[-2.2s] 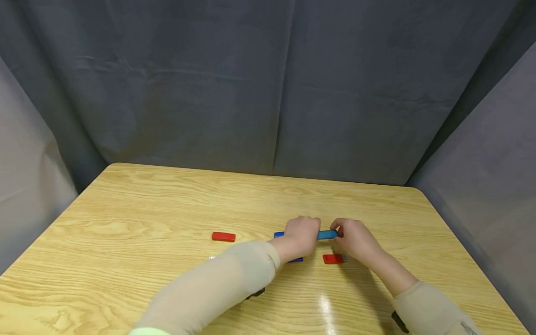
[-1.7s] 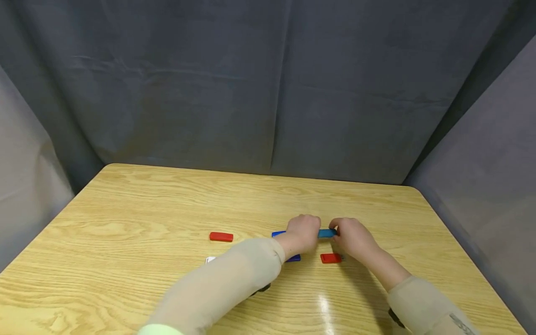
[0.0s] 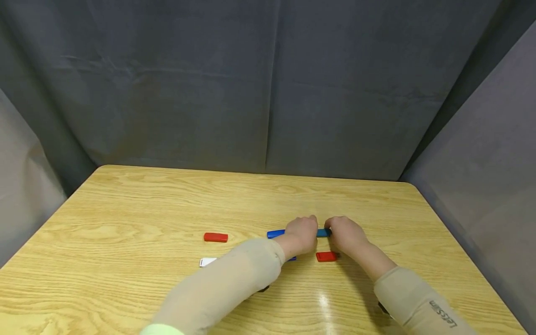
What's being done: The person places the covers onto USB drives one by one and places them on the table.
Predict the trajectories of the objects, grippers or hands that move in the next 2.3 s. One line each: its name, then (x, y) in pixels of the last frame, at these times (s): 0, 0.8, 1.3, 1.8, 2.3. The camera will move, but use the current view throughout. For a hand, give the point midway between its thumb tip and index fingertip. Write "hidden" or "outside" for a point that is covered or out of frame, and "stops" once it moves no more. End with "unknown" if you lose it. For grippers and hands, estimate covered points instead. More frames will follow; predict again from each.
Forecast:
red USB drive: (326, 256) (329, 256) (326, 257) (324, 259) (312, 251)
red USB cap: hidden (356, 254) (356, 255) (356, 250) (343, 251)
left hand: (320, 232) (331, 256) (327, 258) (326, 260) (315, 252)
right hand: (336, 231) (350, 231) (359, 249) (359, 252) (346, 253)

